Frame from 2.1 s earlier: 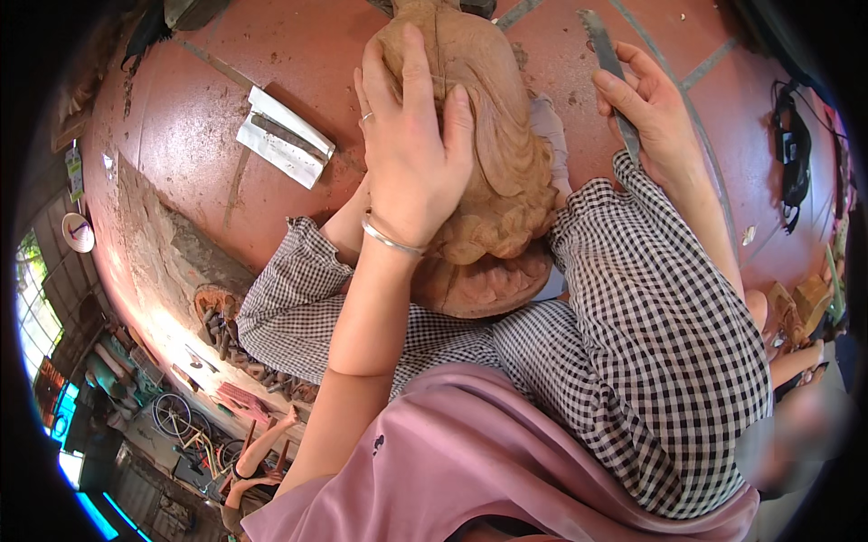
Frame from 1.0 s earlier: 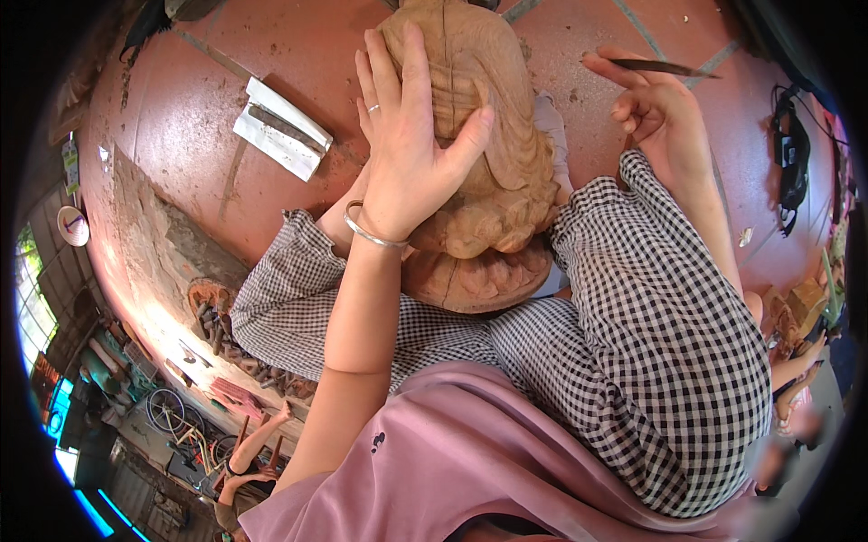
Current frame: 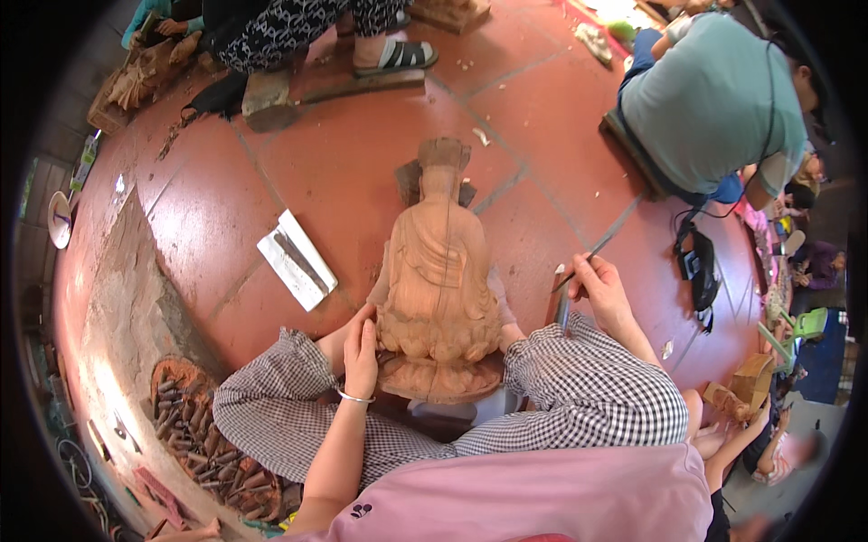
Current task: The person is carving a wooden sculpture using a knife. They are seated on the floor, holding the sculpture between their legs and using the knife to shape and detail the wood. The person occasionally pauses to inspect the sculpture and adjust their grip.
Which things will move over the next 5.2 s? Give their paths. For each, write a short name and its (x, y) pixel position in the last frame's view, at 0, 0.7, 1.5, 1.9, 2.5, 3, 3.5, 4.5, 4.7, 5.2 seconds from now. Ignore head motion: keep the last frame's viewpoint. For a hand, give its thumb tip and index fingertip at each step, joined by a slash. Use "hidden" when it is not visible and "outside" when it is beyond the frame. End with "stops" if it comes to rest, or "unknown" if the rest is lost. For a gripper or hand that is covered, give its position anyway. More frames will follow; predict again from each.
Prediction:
carved wooden Buddha statue: (439, 271) (468, 249) (452, 262) (454, 262) (454, 262) (453, 262) (452, 264) (455, 263) (461, 264) (462, 270)
flat steel carving knife: (580, 266) (496, 312) (446, 339) (451, 344) (456, 344) (456, 343) (459, 343) (497, 227) (533, 233) (532, 237)
left hand: (369, 322)/(370, 305) (400, 307)/(408, 300) (381, 301)/(390, 305) (383, 303)/(390, 306) (388, 301)/(391, 303) (388, 302)/(393, 300) (388, 302)/(392, 299) (387, 307)/(393, 300) (389, 308)/(398, 295) (399, 280)/(403, 280)
right hand: (576, 255)/(567, 271) (502, 336)/(505, 319) (469, 358)/(471, 333) (468, 364)/(472, 339) (475, 363)/(476, 339) (475, 363)/(472, 340) (476, 361)/(482, 337) (494, 251)/(492, 252) (522, 244)/(512, 245) (513, 231)/(509, 245)

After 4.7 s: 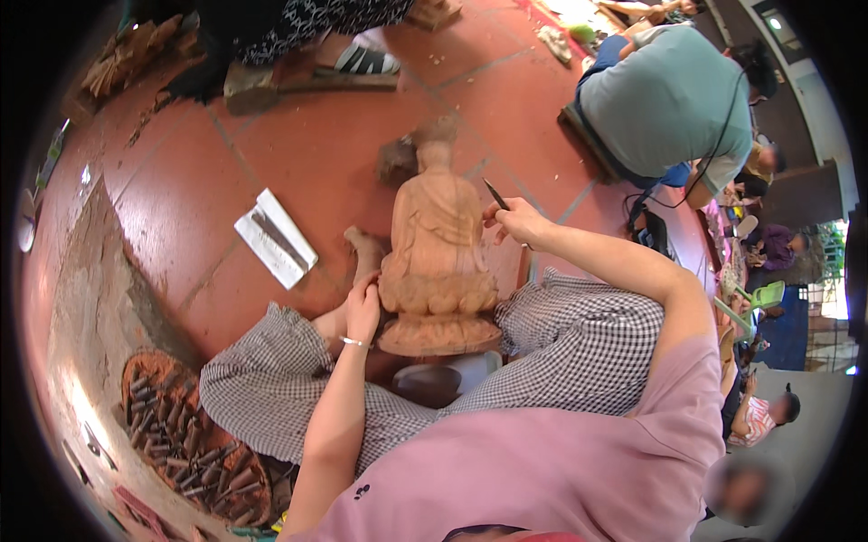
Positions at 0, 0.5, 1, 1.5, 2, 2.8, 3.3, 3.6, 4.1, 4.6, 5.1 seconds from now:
carved wooden Buddha statue: (437, 241) (443, 242) (443, 245) (443, 256) (447, 262) (437, 267) (428, 265) stops
flat steel carving knife: (505, 207) (505, 209) (506, 215) (500, 219) (494, 220) (500, 253) (496, 280) (476, 275) (473, 281) (480, 285) (479, 272)
left hand: (370, 286)/(377, 274) (384, 252)/(382, 256) (391, 258)/(385, 251) (396, 272)/(384, 264) (402, 288)/(384, 275) (430, 296)/(404, 265) (466, 322)/(451, 272) (473, 321)/(445, 263) stops
right hand: (496, 217)/(485, 220) (489, 203)/(483, 218) (485, 199)/(478, 219) (478, 201)/(469, 221) (472, 204)/(468, 220) (496, 240)/(477, 248) (471, 269)/(474, 264) (454, 266)/(461, 261) (451, 276)/(455, 271) (457, 278)/(461, 272) (457, 269)/(461, 266)

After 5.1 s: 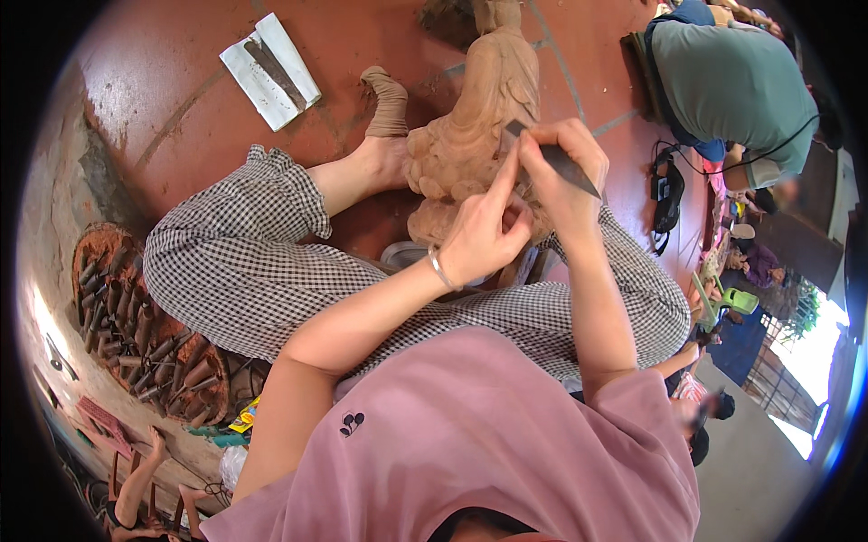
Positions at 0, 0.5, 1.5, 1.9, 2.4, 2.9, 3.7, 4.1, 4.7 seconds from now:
flat steel carving knife: (555, 157) (550, 177) (543, 98) (554, 88) (565, 79) (552, 106) (556, 83) (561, 75) (561, 103)
left hand: (527, 218)/(512, 139) (517, 223)/(511, 153) (512, 210)/(527, 191) (516, 214)/(526, 197) stops
right hand: (528, 144)/(535, 143) (525, 161)/(532, 160) (509, 118)/(522, 103) (507, 110)/(524, 71) (524, 102)/(536, 94) (514, 115)/(527, 98) (517, 97)/(537, 93) (525, 92)/(535, 88) (521, 110)/(531, 99)

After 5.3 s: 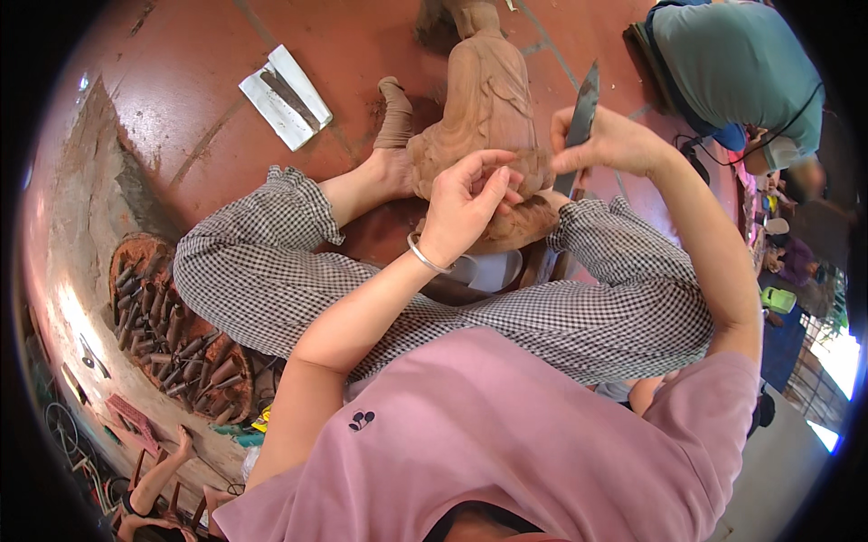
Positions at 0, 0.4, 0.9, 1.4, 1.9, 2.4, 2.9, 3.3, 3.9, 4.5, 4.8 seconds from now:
flat steel carving knife: (579, 127) (589, 104) (389, 38) (284, 102) stops
long dark pointed carving blade: (290, 96) (290, 96) (290, 96) (290, 96) (290, 96) (290, 92) (289, 90) (288, 90) (291, 93) (290, 91) (408, 70)
left hand: (506, 170)/(511, 157) (530, 140)/(544, 149) (395, 87)/(400, 92) (302, 122)/(306, 125) (304, 112)/(301, 119) (314, 113)/(304, 116) (302, 118)/(298, 123) (310, 113)/(299, 117) (320, 115)/(308, 126) (303, 108)/(307, 115) (428, 79)/(430, 87)
right hand: (551, 169)/(564, 156) (550, 124)/(559, 120) (558, 89)/(542, 99) (538, 128)/(530, 139) (551, 122)/(542, 130) (548, 126)/(537, 136) unknown

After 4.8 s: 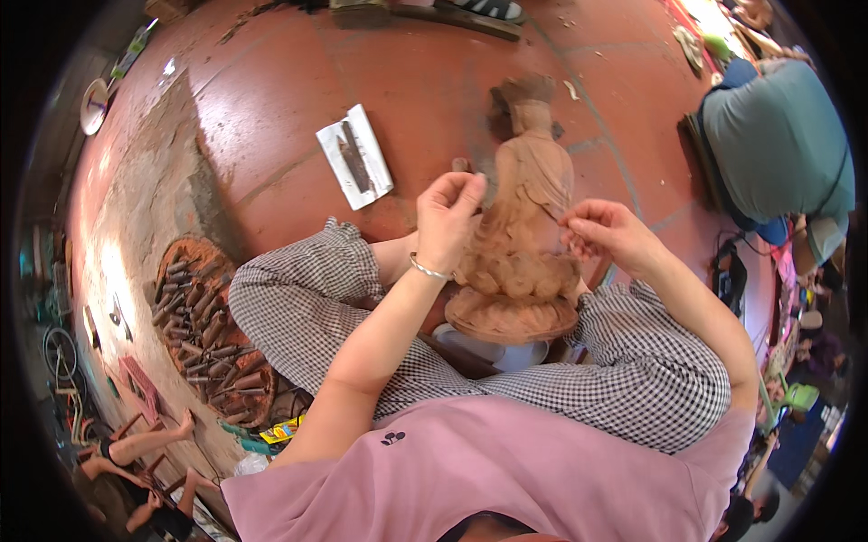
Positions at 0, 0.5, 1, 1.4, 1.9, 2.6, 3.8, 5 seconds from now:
long dark pointed carving blade: (461, 168) (584, 198) (581, 205) (612, 220) (593, 229) (597, 215) (598, 209) (599, 200)
left hand: (479, 177)/(481, 183) (550, 248)/(543, 252) (592, 258)/(584, 261) (607, 291)/(608, 260) (600, 317)/(590, 243) (601, 306)/(587, 222) (601, 302)/(591, 218) (602, 289)/(592, 205)
right hand: (574, 220)/(564, 224) (575, 211)/(562, 210) (592, 192)/(596, 160) (581, 222)/(567, 204) (565, 237)/(561, 228) (565, 220)/(561, 209) (570, 210)/(564, 200) (567, 210)/(564, 203)

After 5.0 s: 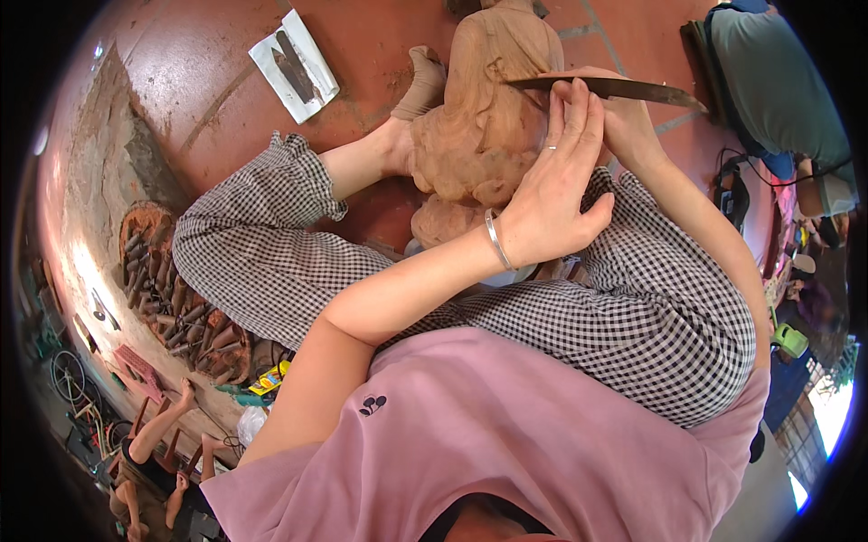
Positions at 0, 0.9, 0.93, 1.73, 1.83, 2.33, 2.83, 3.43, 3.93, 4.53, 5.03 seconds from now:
long dark pointed carving blade: (605, 88) (608, 108) (604, 117) (597, 121) (606, 110) (607, 82) (609, 92) (610, 97) (618, 99) (571, 128) (562, 121)
left hand: (606, 199)/(594, 94) (602, 230)/(592, 124) (601, 236)/(589, 131) (604, 234)/(596, 129) (604, 224)/(593, 121) (607, 198)/(594, 91) (601, 205)/(594, 101) unknown
right hand: (559, 100)/(554, 91) (551, 119)/(549, 105) (548, 125)/(546, 109) (559, 113)/(548, 96) (558, 110)/(550, 97) (561, 87)/(554, 82) (557, 108)/(555, 91) (562, 101)/(553, 84) (569, 92)/(559, 76) (592, 150)/(572, 106) (595, 159)/(557, 106)

